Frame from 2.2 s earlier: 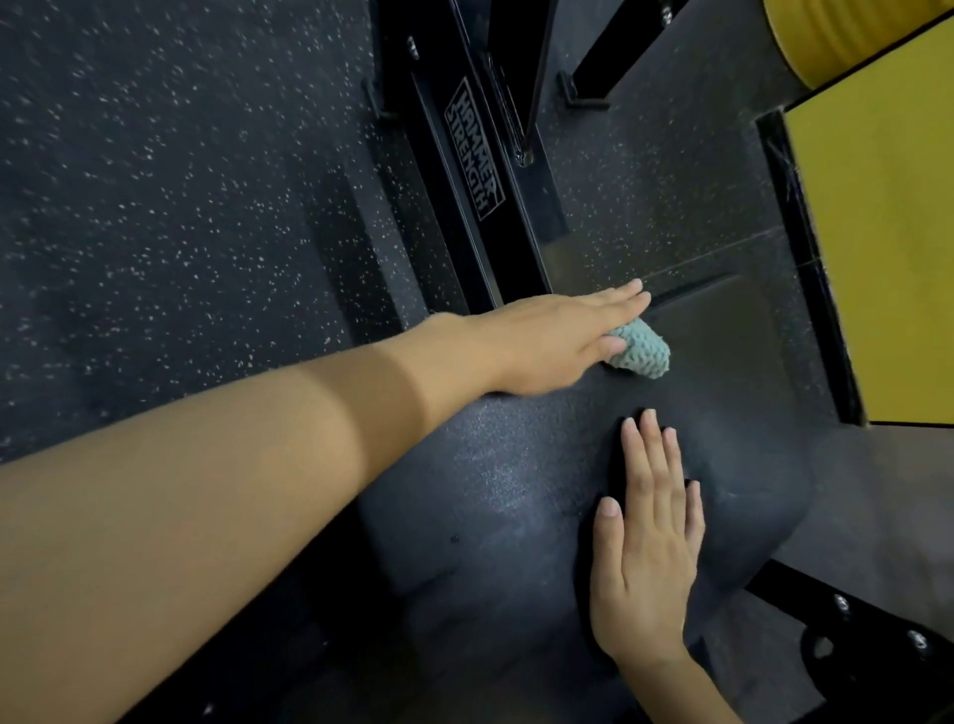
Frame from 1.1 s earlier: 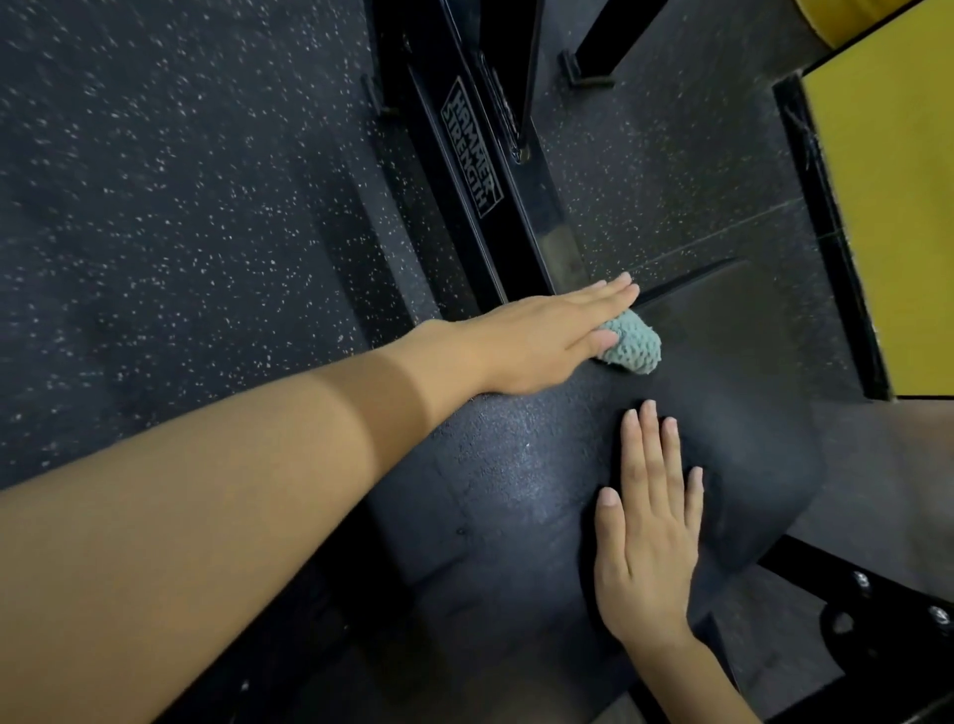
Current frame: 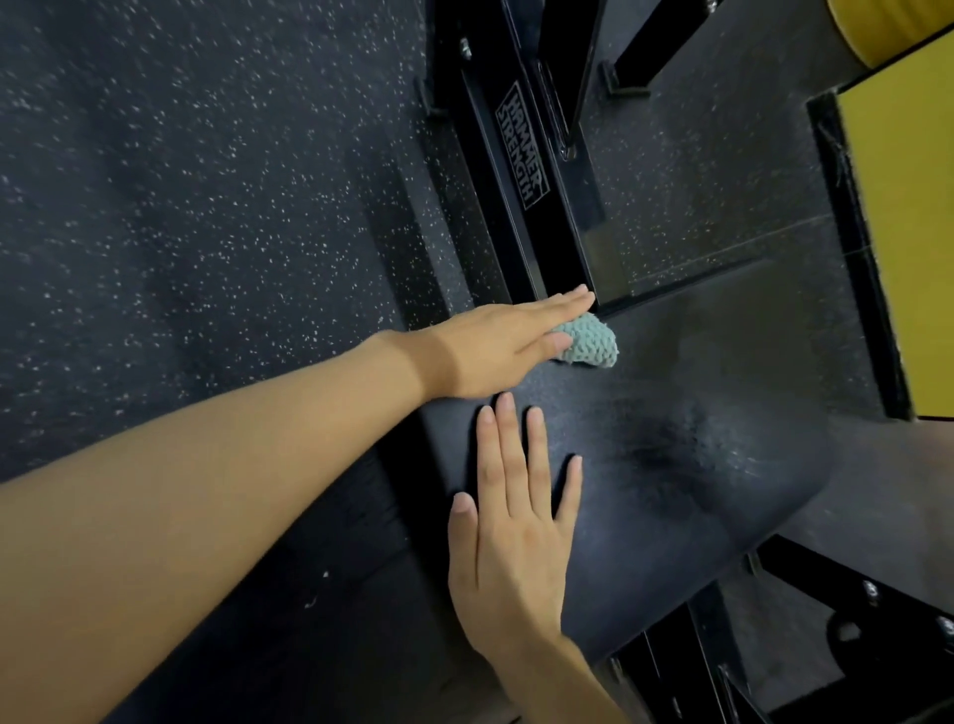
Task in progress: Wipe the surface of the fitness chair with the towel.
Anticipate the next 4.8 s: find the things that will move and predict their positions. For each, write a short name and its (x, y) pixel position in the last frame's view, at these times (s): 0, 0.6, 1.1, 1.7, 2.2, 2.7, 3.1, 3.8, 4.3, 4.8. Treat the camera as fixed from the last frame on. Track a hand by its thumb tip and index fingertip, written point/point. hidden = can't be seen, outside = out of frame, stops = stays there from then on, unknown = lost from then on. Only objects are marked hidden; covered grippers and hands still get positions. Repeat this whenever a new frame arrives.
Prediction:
light green knitted towel: (587, 340) (363, 429) (457, 381) (278, 461) (323, 431) (234, 468) (294, 449) (22, 546) (162, 499) outside
left hand: (557, 337)/(585, 291) (330, 431)/(385, 360) (427, 381)/(461, 330) (245, 459)/(315, 382) (280, 430)/(340, 371) (196, 469)/(263, 388) (269, 443)/(333, 384) outside/(94, 463) (128, 494)/(209, 420) outside
right hand: (474, 479)/(491, 406) (474, 486)/(492, 408) (410, 507)/(454, 430) (409, 512)/(457, 431) (407, 509)/(457, 429) (404, 511)/(455, 431) (404, 514)/(456, 432) (355, 527)/(426, 449) (198, 594)/(294, 513) (195, 596)/(292, 512)

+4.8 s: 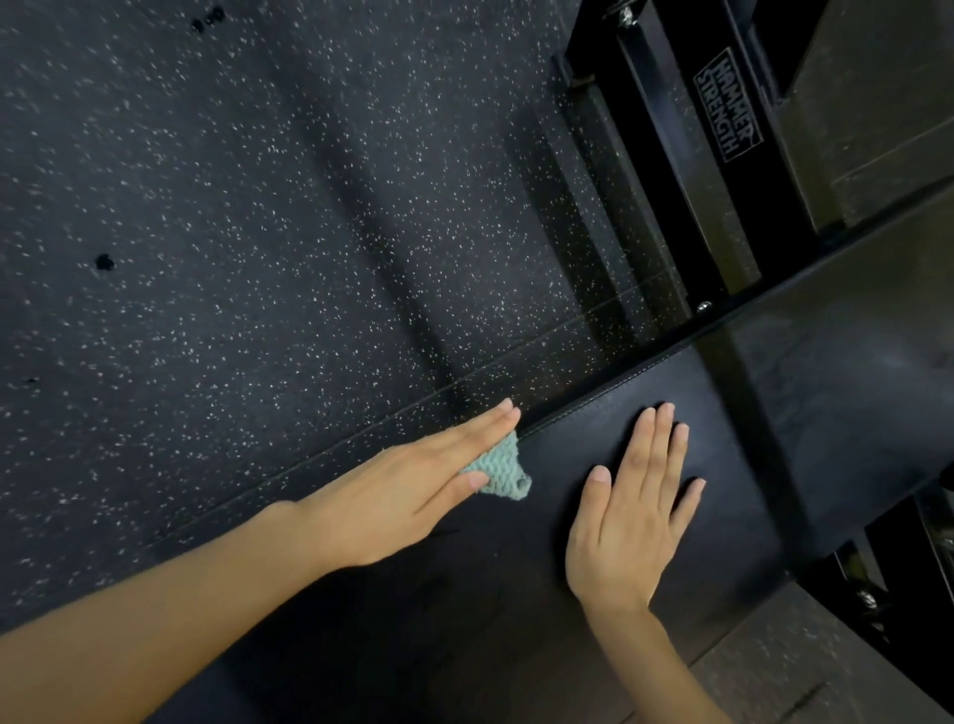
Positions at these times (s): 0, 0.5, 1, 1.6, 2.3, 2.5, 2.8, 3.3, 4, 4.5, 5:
light green knitted towel: (499, 467) (474, 473) (506, 455) (409, 515) (369, 532) (385, 524) (231, 621) (275, 592) (209, 627) (173, 648) outside
left hand: (485, 475)/(520, 403) (462, 473)/(490, 411) (483, 457)/(511, 396) (384, 525)/(418, 453) (347, 534)/(380, 469) (359, 529)/(392, 464) (202, 633)/(263, 539) (251, 594)/(293, 514) (177, 639)/(236, 551) (131, 667)/(204, 570) outside/(55, 659)
right hand: (607, 471)/(655, 414) (606, 470)/(654, 409) (608, 469)/(654, 409) (501, 552)/(539, 480) (405, 619)/(444, 539) (406, 619)/(444, 539) (406, 620)/(444, 540) (402, 621)/(446, 540) (409, 622)/(446, 542) (297, 655)/(357, 582) outside/(230, 656)

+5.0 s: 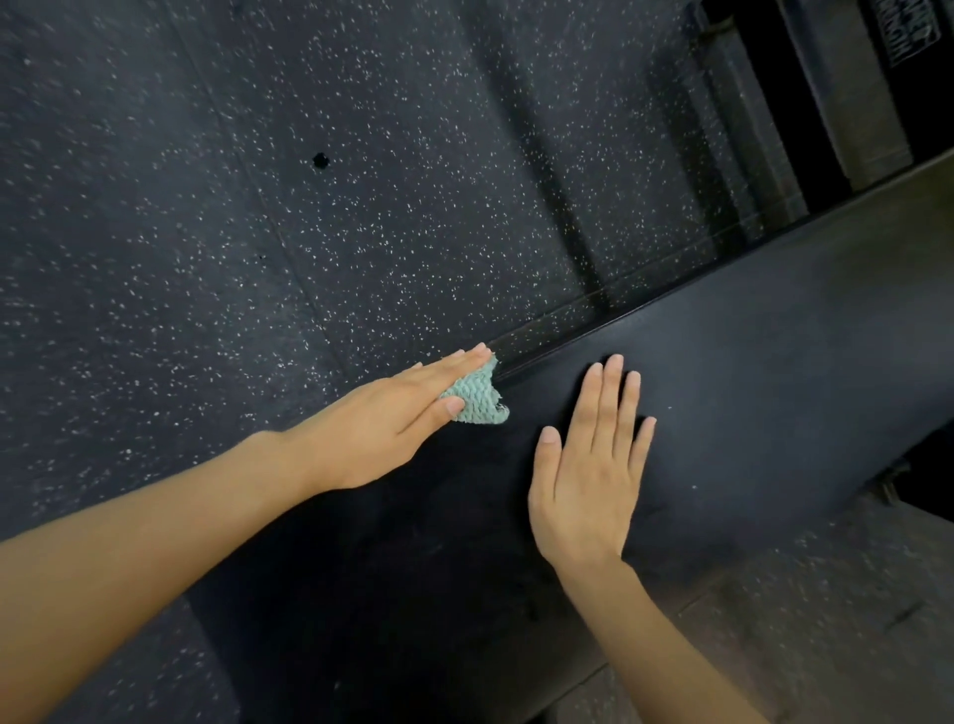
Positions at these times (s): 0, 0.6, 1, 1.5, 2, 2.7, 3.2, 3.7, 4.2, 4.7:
light green knitted towel: (475, 396) (498, 387) (388, 441) (470, 402) (369, 447) (346, 459) (312, 474) (306, 470) (216, 510) (204, 573)
left hand: (461, 398)/(493, 345) (479, 385)/(509, 335) (368, 444)/(406, 386) (447, 401)/(473, 346) (349, 449)/(387, 391) (321, 462)/(357, 403) (285, 477)/(323, 417) (276, 476)/(310, 416) (195, 538)/(182, 467) (201, 602)/(147, 545)
right hand: (557, 426)/(601, 368) (560, 423)/(605, 364) (560, 425)/(605, 365) (561, 424)/(605, 365) (560, 423)/(605, 364) (562, 425)/(606, 365) (548, 430)/(601, 370) (340, 547)/(358, 464) (339, 551)/(348, 466) (332, 562)/(331, 474)

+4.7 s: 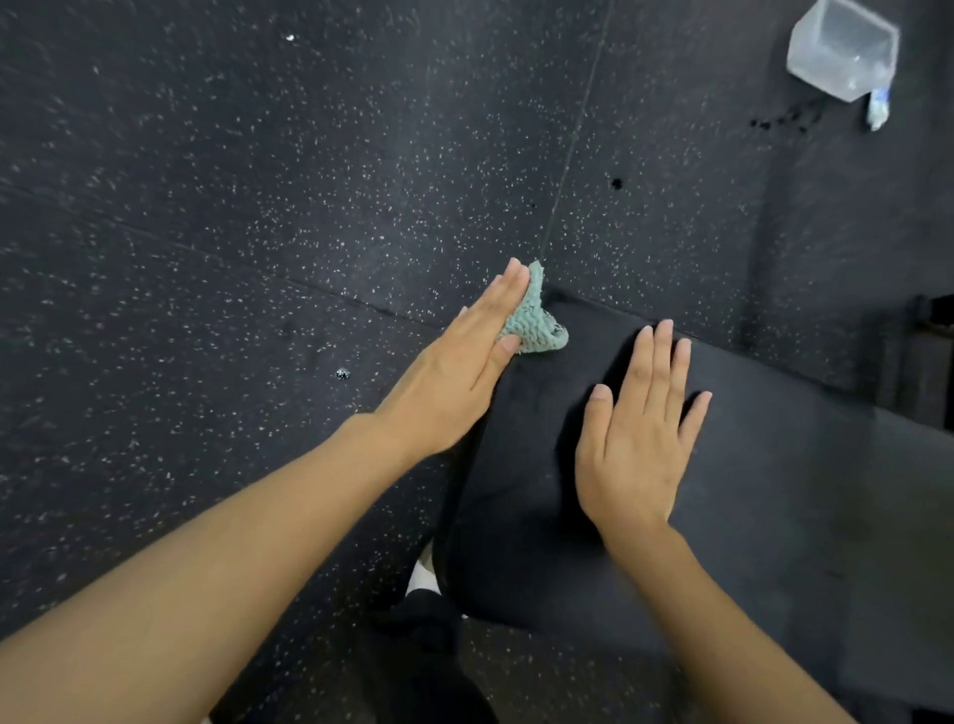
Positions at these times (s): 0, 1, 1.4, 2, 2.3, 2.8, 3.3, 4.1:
light green knitted towel: (532, 318) (528, 354) (501, 402) (493, 390) (528, 334) (488, 442) (493, 440) (459, 517)
left hand: (510, 336)/(519, 268) (504, 366)/(522, 300) (477, 422)/(496, 338) (481, 412)/(484, 341) (503, 349)/(508, 280) (464, 465)/(484, 382) (465, 457)/(483, 371) (447, 533)/(450, 452)
right hand: (609, 390)/(653, 332) (510, 456)/(529, 378) (516, 449)/(526, 376) (526, 440)/(527, 374) (518, 442)/(525, 376) (519, 449)/(530, 372) (523, 443)/(529, 374) (532, 440)/(546, 367)

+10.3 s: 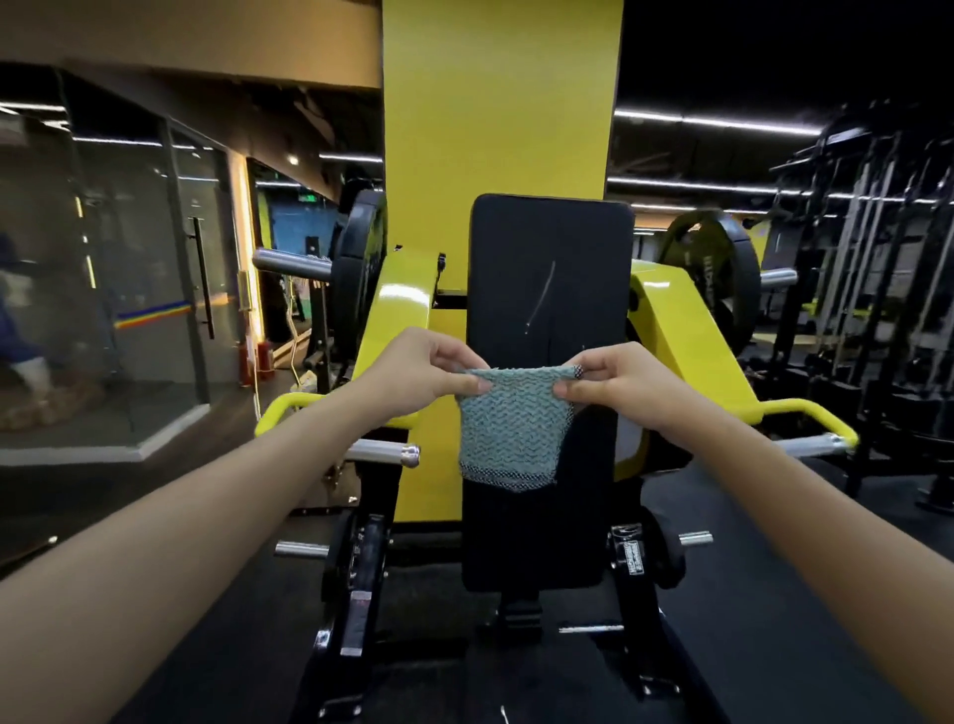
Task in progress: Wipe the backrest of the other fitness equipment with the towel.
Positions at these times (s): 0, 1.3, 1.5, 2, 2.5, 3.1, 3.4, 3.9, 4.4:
light green knitted towel: (514, 425) (493, 236) (502, 231) (500, 229) (508, 227) (516, 224) (503, 226) (535, 228) (537, 227)
left hand: (487, 387)/(490, 378) (476, 213)/(477, 205) (483, 208)/(487, 202) (498, 228)/(498, 205) (493, 237)/(489, 187) (488, 259)/(490, 186) (485, 260)/(489, 186) (489, 259)/(491, 186) (495, 234)/(495, 186)
right hand: (556, 392)/(550, 388) (515, 213)/(514, 212) (522, 203)/(526, 204) (526, 213)/(515, 193) (485, 220)/(492, 190) (497, 219)/(511, 192) (480, 221)/(492, 194) (519, 216)/(529, 190) (524, 221)/(528, 194)

